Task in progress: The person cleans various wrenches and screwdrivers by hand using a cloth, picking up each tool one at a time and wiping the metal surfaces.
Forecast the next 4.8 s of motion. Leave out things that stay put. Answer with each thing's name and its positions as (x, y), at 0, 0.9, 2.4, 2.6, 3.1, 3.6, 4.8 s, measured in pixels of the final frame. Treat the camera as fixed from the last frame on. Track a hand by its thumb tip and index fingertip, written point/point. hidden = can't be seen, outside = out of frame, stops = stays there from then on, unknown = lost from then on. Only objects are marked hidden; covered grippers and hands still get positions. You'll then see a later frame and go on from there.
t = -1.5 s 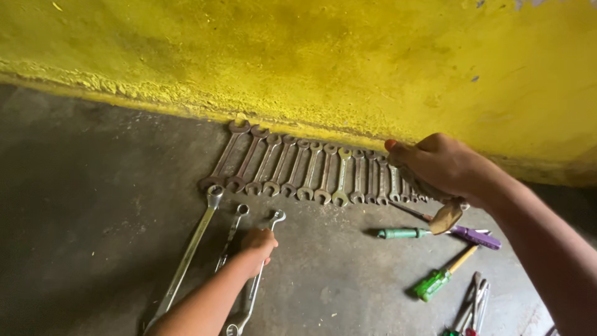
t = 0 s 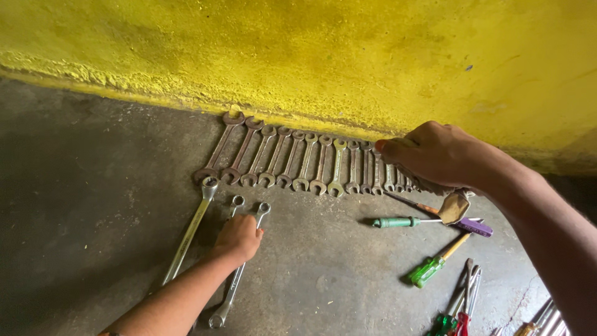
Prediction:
grey-brown cleaning cloth: (450, 201) (517, 128) outside outside outside outside outside
silver double-ended ring wrench: (240, 266) (264, 244) stops
silver double-ended ring wrench: hidden hidden outside outside (577, 329) outside (578, 218)
left hand: (262, 229)/(252, 235) (376, 21)/(353, 47) (549, 164)/(546, 166) (563, 170)/(559, 173) (569, 186)/(561, 185) (584, 189)/(560, 186) (473, 185)/(471, 216)
right hand: (382, 148)/(421, 180) (487, 95)/(491, 93) outside outside outside outside outside/(596, 208)

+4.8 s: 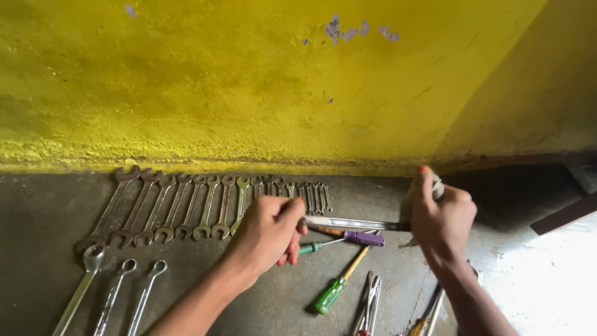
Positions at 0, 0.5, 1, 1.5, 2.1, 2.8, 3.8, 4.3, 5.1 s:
grey-brown cleaning cloth: (414, 201) (417, 176) (393, 205) (374, 188) (434, 186) (277, 205) (295, 206) (364, 206) (359, 217)
silver double-ended ring wrench: (350, 224) (343, 200) (325, 210) (279, 221) (277, 201) (291, 209) (322, 213) (324, 230) (259, 208)
left hand: (300, 205)/(300, 233) (293, 201)/(268, 235) (276, 208)/(256, 249) (240, 201)/(210, 247) (244, 200)/(233, 246) (276, 199)/(287, 251) (301, 211)/(303, 248) (301, 203)/(301, 234) (276, 203)/(286, 219)
right hand: (421, 173)/(408, 207) (423, 161)/(411, 163) (409, 145)/(406, 181) (362, 171)/(376, 213) (479, 136)/(455, 143) (286, 201)/(293, 207) (311, 189)/(312, 205) (374, 188)/(366, 206) (389, 182)/(364, 187)

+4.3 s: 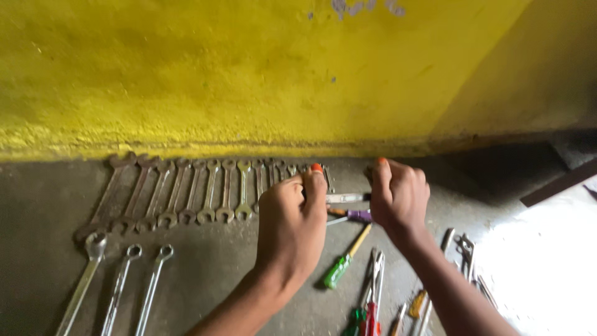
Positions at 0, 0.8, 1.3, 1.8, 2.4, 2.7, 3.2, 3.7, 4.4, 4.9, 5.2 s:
grey-brown cleaning cloth: (372, 177) (367, 189) (309, 177) (307, 196) (317, 208) (354, 166) (370, 177) (331, 170) (322, 197) (350, 192) (318, 184)
silver double-ended ring wrench: (345, 198) (284, 178) (271, 227) (269, 230) (261, 232) (296, 224) (295, 230) (340, 234) (324, 202) (331, 198) (339, 211)
left hand: (317, 175)/(318, 205) (289, 177)/(299, 193) (295, 219)/(297, 234) (288, 223)/(289, 238) (294, 234)/(289, 252) (309, 220)/(307, 239) (315, 190)/(327, 198) (317, 222)/(302, 169) (315, 168)/(313, 214) (298, 176)/(303, 217) (316, 196)/(321, 229)
right hand: (382, 159)/(373, 178) (397, 152)/(371, 159) (289, 162)/(307, 191) (290, 181)/(317, 200) (303, 203)/(319, 215) (339, 149)/(333, 176) (407, 147)/(369, 154) (339, 143)/(330, 188) (327, 155)/(334, 199) (359, 171)/(354, 209) (334, 162)/(323, 199)

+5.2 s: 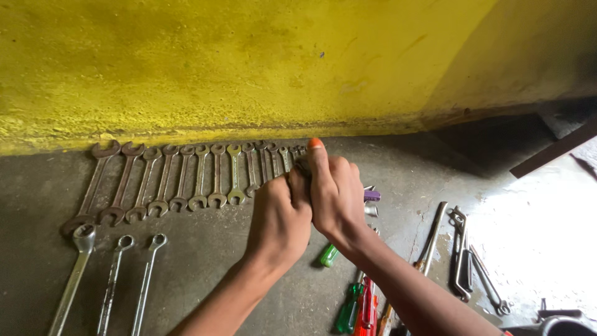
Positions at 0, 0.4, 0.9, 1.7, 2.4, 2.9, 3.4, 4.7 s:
grey-brown cleaning cloth: (304, 168) (337, 183) (409, 155) (339, 181) (372, 121) (371, 115) (331, 165) (323, 120)
silver double-ended ring wrench: (326, 194) (316, 193) (288, 203) (290, 213) (321, 178) (323, 166) (290, 193) (317, 149)
left hand: (303, 180)/(309, 214) (286, 176)/(282, 214) (255, 187)/(255, 219) (272, 214)/(250, 241) (293, 195)/(271, 243) (291, 196)/(264, 236) (265, 210)/(227, 239) (291, 186)/(293, 229)
right hand: (319, 144)/(310, 183) (342, 162)/(343, 194) (440, 135)/(398, 148) (333, 159)/(351, 180) (390, 89)/(379, 120) (393, 74)/(383, 118) (330, 141)/(346, 160) (299, 102)/(299, 136)

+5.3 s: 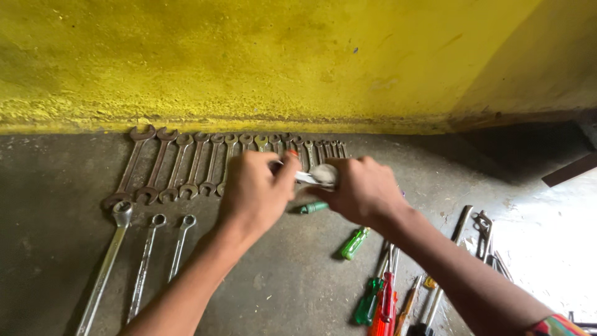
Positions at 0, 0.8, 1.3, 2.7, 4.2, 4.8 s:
grey-brown cleaning cloth: (326, 175) (338, 154) (327, 173) (377, 191) (361, 164) (388, 161)
silver double-ended ring wrench: (312, 179) (317, 190) (318, 191) (344, 191) (329, 200) (298, 207)
left hand: (294, 159)/(285, 191) (286, 169)/(289, 209) (293, 166)/(290, 210) (297, 174)/(301, 219) (295, 197)/(289, 238) (264, 179)/(244, 220)
right hand: (316, 192)/(329, 180) (330, 147)/(348, 143) (331, 144)/(322, 178) (304, 165)/(319, 195) (357, 147)/(368, 169) (341, 178)/(351, 194)

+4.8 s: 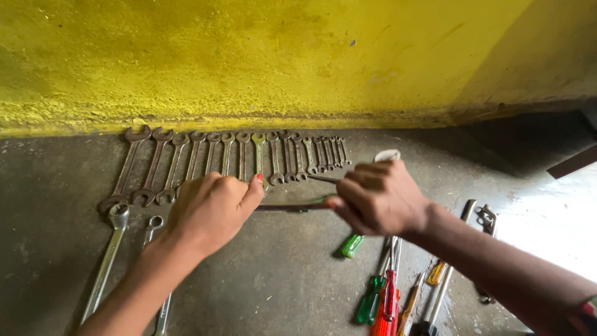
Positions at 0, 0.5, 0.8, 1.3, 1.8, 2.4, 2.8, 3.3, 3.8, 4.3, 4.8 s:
grey-brown cleaning cloth: (385, 159) (373, 126) (394, 149) (374, 134) (362, 157) (364, 166) (360, 112) (302, 175) (313, 158) (362, 159) (378, 154)
silver double-ended ring wrench: (294, 207) (329, 172) (301, 190) (331, 185) (315, 152) (302, 153) (334, 151) (332, 187) (332, 168) (307, 171) (304, 173)
left hand: (259, 178)/(239, 221) (281, 178)/(278, 219) (259, 166)/(236, 205) (295, 203)/(299, 234) (282, 169)/(290, 212) (275, 171)/(285, 209) (311, 188)/(317, 224) (295, 122)/(291, 182) (290, 131)/(295, 178) (244, 149)/(242, 186) (233, 153)/(233, 183)
right hand: (337, 177)/(348, 193) (395, 89)/(377, 121) (353, 152)/(364, 183) (394, 111)/(379, 116) (382, 115)/(374, 116) (389, 133)/(366, 132) (342, 107)/(354, 113) (302, 145)/(323, 189) (319, 137)/(324, 166) (374, 135)/(370, 167) (372, 139)/(387, 171)

